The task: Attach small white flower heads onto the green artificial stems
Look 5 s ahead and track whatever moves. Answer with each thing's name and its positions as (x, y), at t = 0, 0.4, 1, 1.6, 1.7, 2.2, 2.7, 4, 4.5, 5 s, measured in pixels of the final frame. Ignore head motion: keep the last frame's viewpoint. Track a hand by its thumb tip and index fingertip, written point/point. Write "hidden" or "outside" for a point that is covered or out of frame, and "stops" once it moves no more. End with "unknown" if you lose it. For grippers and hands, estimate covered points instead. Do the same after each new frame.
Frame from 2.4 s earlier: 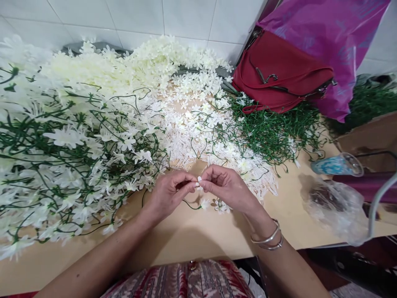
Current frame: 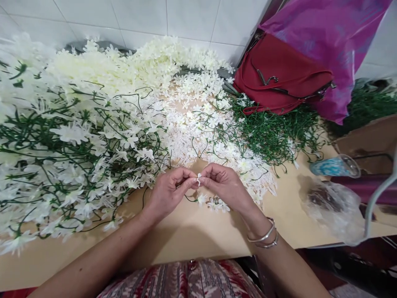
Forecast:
green forked stem with white blossom: (189, 197) (186, 168) hidden hidden hidden hidden hidden hidden hidden hidden
small white flower head: (199, 179) (193, 159) hidden hidden hidden hidden hidden hidden hidden hidden
green forked stem: (199, 152) (199, 152) (199, 152) (199, 152) (199, 152) hidden hidden hidden (198, 150) (190, 161)
small white flower head: hidden hidden hidden (216, 161) (214, 161) (212, 162) (211, 163) (231, 157) (221, 165) (216, 169)
left hand: (195, 179)/(196, 182) (182, 168)/(181, 160) (176, 175)/(174, 159) (194, 154)/(196, 151) (193, 153)/(195, 155) (205, 159)/(203, 160) (207, 167)/(210, 161) (201, 168)/(203, 169) (207, 152)/(201, 153) (207, 157)/(196, 153)
right hand: (197, 179)/(200, 180) (212, 166)/(210, 163) (214, 168)/(211, 171) (221, 164)/(221, 168) (220, 165)/(218, 168) (216, 165)/(216, 168) (212, 168)/(213, 171) (231, 155)/(234, 159) (220, 161)/(220, 163) (215, 165)/(215, 167)

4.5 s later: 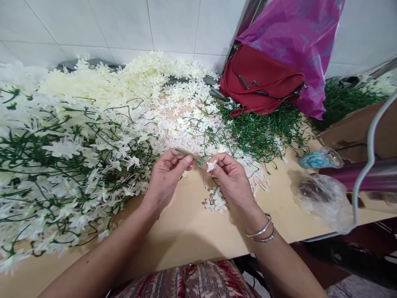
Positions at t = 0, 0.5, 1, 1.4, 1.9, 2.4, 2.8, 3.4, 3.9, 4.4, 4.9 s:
green forked stem: (188, 154) (182, 165) (183, 173) (184, 177) (185, 178) (182, 174) (183, 177) (184, 184) (183, 180) stops
small white flower head: (211, 166) (206, 171) (205, 169) (205, 170) (203, 168) (206, 168) (206, 171) stops
left hand: (195, 156)/(191, 157) (196, 160)/(186, 158) (199, 166)/(194, 164) (200, 168)/(196, 168) (198, 168)/(195, 168) (198, 166)/(195, 166) (200, 168)/(196, 168) (199, 170)/(197, 171) (200, 169)/(197, 169) (200, 171)/(201, 169) (199, 172)/(201, 174)
right hand: (209, 163)/(210, 165) (204, 167)/(206, 170) (204, 166)/(206, 169) (203, 168)/(205, 169) (200, 166)/(202, 167) (204, 168)/(204, 165) (203, 170)/(208, 168) (202, 171)/(210, 171) (202, 169)/(209, 169) (204, 168)/(209, 171) (201, 168)/(205, 172)

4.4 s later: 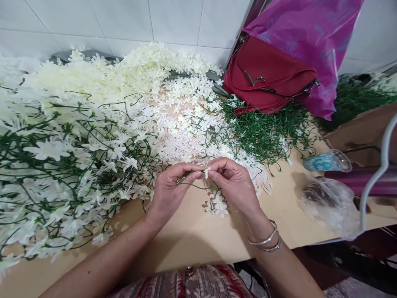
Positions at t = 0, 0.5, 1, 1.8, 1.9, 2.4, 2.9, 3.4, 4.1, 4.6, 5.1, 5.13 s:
green forked stem: (184, 181) (184, 180) (185, 181) (184, 180) (181, 179) (181, 182) (182, 183) (183, 184) (186, 206) (181, 191) stops
small white flower head: (207, 172) (204, 174) (207, 172) (209, 172) (206, 172) (207, 174) (206, 179) (204, 179) (205, 209) (201, 206) stops
left hand: (201, 174)/(203, 171) (200, 174)/(202, 176) (202, 172)/(203, 173) (202, 171)/(205, 171) (198, 168)/(203, 167) (199, 172)/(199, 170) (201, 173)/(201, 177) (202, 175)/(202, 176) (191, 201)/(202, 193) (182, 168)/(189, 170) (182, 174)/(187, 174) (182, 173)/(187, 172)
right hand: (206, 171)/(210, 173) (203, 171)/(207, 175) (205, 171)/(208, 169) (208, 172)/(208, 164) (214, 169)/(212, 160) (205, 173)/(205, 168) (203, 176)/(206, 174) (202, 177)/(206, 175) (210, 172)/(210, 176) (213, 165)/(209, 166) (220, 164)/(210, 165) (218, 164)/(208, 164)

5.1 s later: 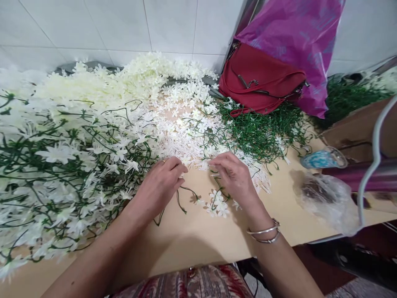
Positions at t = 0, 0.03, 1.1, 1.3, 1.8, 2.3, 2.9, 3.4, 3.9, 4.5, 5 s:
small white flower head: hidden hidden (222, 157) (220, 158) (201, 171) (196, 166) (206, 169) (204, 169) (205, 169) (208, 167) (216, 165)
left hand: (181, 175)/(186, 174) (181, 174)/(186, 173) (170, 152)/(170, 142) (171, 155)/(177, 147) (195, 170)/(197, 169) (192, 164)/(190, 162) (202, 178)/(208, 175) (197, 172)/(199, 164) (201, 175)/(204, 172) (196, 182)/(201, 181) (189, 210)/(187, 214)
right hand: (218, 164)/(208, 165) (216, 164)/(207, 165) (222, 159)/(222, 161) (222, 161)/(220, 163) (203, 172)/(198, 176) (201, 173)/(200, 172) (201, 171)/(201, 166) (205, 169)/(206, 170) (202, 172)/(204, 164) (210, 167)/(212, 168) (213, 164)/(219, 166)

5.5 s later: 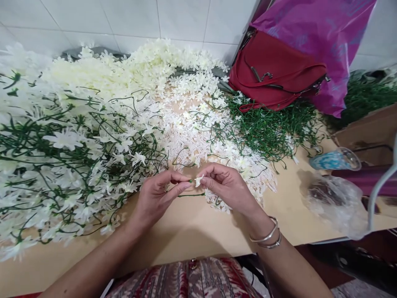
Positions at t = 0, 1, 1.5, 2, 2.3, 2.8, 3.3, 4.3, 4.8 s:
green forked stem: (182, 190) (183, 201) (183, 199) (182, 198) (182, 198) (185, 196) hidden hidden hidden
small white flower head: (208, 195) (195, 209) (198, 201) (198, 198) (195, 198) (206, 202) hidden hidden hidden
small white flower head: (198, 180) (195, 185) (192, 184) (192, 183) (191, 182) (199, 180) hidden hidden hidden
right hand: (197, 179)/(198, 181) (195, 185)/(201, 189) (191, 183)/(196, 188) (191, 182)/(197, 186) (190, 181)/(196, 185) (207, 173)/(205, 172) (200, 170)/(199, 164) (206, 166)/(202, 164) (212, 150)/(211, 155)

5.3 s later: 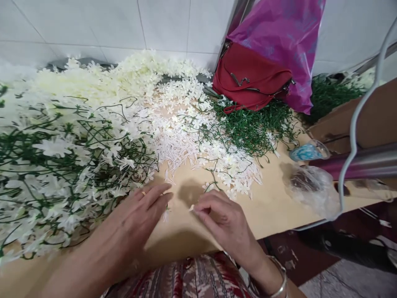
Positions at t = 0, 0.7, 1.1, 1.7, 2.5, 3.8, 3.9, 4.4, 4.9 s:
small white flower head: (192, 208) (218, 188) (232, 178) (191, 161) (186, 170) (218, 192) stops
small white stamen piece: hidden (188, 201) (188, 228) (178, 167) (183, 172) hidden hidden hidden hidden
left hand: (148, 209)/(176, 197) (189, 202)/(192, 205) (191, 226)/(197, 230) (177, 165)/(177, 164) (184, 171)/(190, 166) (195, 158)/(199, 157) (192, 157)/(195, 157) (183, 156)/(187, 159) (192, 159)/(196, 160)
right hand: (196, 211)/(195, 217) (211, 189)/(202, 182) (215, 171)/(208, 170) (196, 161)/(192, 162) (192, 170)/(187, 165) (219, 191)/(220, 196) (218, 191)/(219, 197) (222, 193)/(224, 198) (221, 193)/(222, 196)

